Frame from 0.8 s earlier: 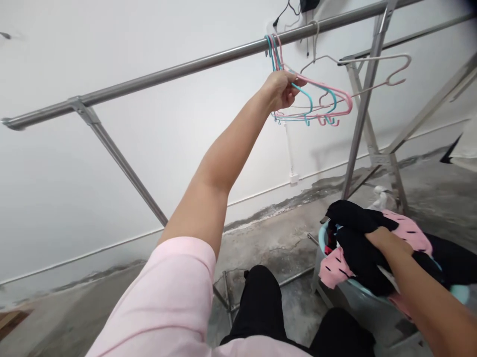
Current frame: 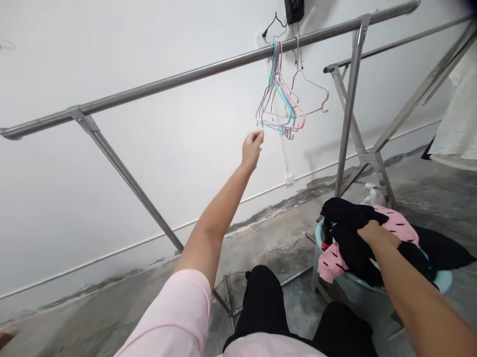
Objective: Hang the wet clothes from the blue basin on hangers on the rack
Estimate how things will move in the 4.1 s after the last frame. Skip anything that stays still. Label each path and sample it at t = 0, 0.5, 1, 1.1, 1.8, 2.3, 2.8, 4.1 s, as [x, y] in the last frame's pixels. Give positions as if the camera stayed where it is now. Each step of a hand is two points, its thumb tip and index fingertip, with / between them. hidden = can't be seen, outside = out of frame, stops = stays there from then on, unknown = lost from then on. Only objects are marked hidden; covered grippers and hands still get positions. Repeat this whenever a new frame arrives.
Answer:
black top with white lace collar: [354, 233] [342, 235] [347, 240] stops
blue hanger: [276, 107] [276, 107] [276, 107] [276, 107] [277, 105] [278, 109] [272, 113] [265, 264]
left hand: [263, 134]/[263, 135] [279, 283]/[281, 283] [276, 280]/[280, 282] [276, 280]/[280, 282] [276, 280]/[280, 281] [277, 281]/[281, 282] [276, 281]/[281, 282] [267, 256]/[274, 253]
right hand: [357, 224]/[369, 225] [336, 218]/[342, 213] [378, 85]/[388, 69] [320, 81]/[329, 64] [313, 118]/[323, 101] [316, 119]/[323, 119] [293, 120]/[291, 124] [296, 321]/[285, 309]

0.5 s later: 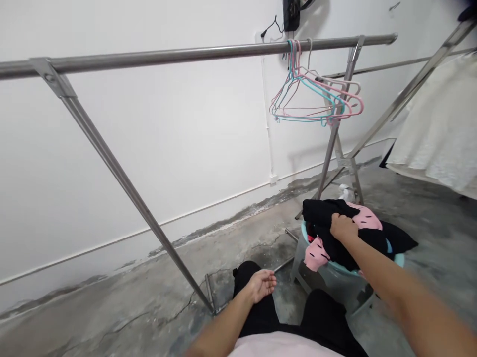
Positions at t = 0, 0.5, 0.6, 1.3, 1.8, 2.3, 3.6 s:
blue hanger: [300, 101] [300, 101] [300, 101] [283, 102] [283, 106] [280, 108] [260, 257]
left hand: [271, 275]/[273, 274] [267, 273]/[272, 274] [267, 272]/[272, 274] [268, 272]/[271, 273] [269, 273]/[272, 274] [268, 273]/[272, 274] [262, 249]/[268, 246]
right hand: [324, 211]/[329, 208] [386, 91]/[394, 79] [342, 80]/[351, 65] [315, 119]/[324, 104] [317, 120]/[323, 121] [298, 118]/[295, 122] [294, 307]/[281, 297]

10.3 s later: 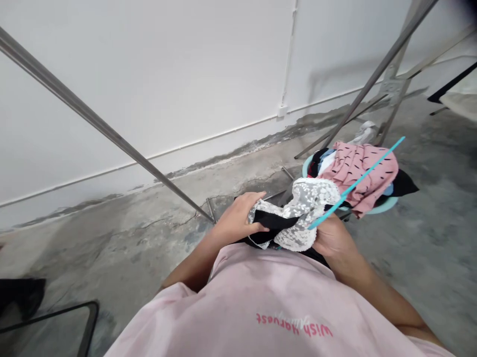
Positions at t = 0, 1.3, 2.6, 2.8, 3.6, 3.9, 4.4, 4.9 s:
black top with white lace collar: [287, 220] [263, 219] [278, 210] [273, 194] [303, 223] [315, 219] [297, 209] [301, 194]
blue hanger: hidden [399, 175] [347, 157] [322, 199] [338, 222] [372, 215] [337, 189] [328, 139]
left hand: [267, 226]/[267, 195] [245, 192]/[245, 192] [262, 173]/[270, 167] [244, 165]/[244, 160] [283, 202]/[291, 201] [289, 211]/[290, 187] [238, 177]/[246, 178] [296, 217]/[301, 201]

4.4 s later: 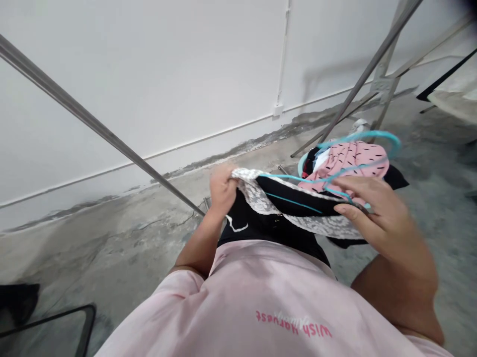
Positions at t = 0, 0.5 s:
black top with white lace collar: [291, 203] [294, 189]
blue hanger: [328, 183] [318, 135]
left hand: [233, 175]/[241, 175] [289, 210]/[294, 196]
right hand: [335, 204]/[332, 189] [319, 204]/[325, 184]

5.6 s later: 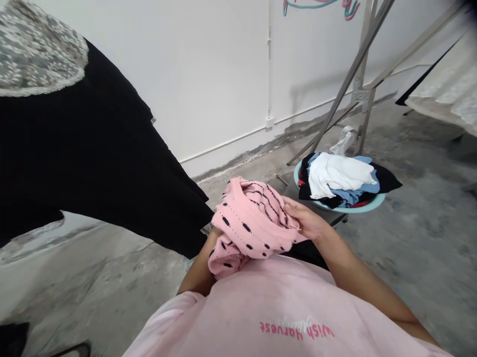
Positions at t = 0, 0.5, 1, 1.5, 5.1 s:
pink garment with black dashes: [252, 223] [262, 241] [264, 249] [249, 224] [263, 234]
right hand: [283, 207]/[273, 200] [294, 254]/[279, 243] [284, 257]/[274, 251] [290, 203]/[282, 197] [298, 196]/[292, 204]

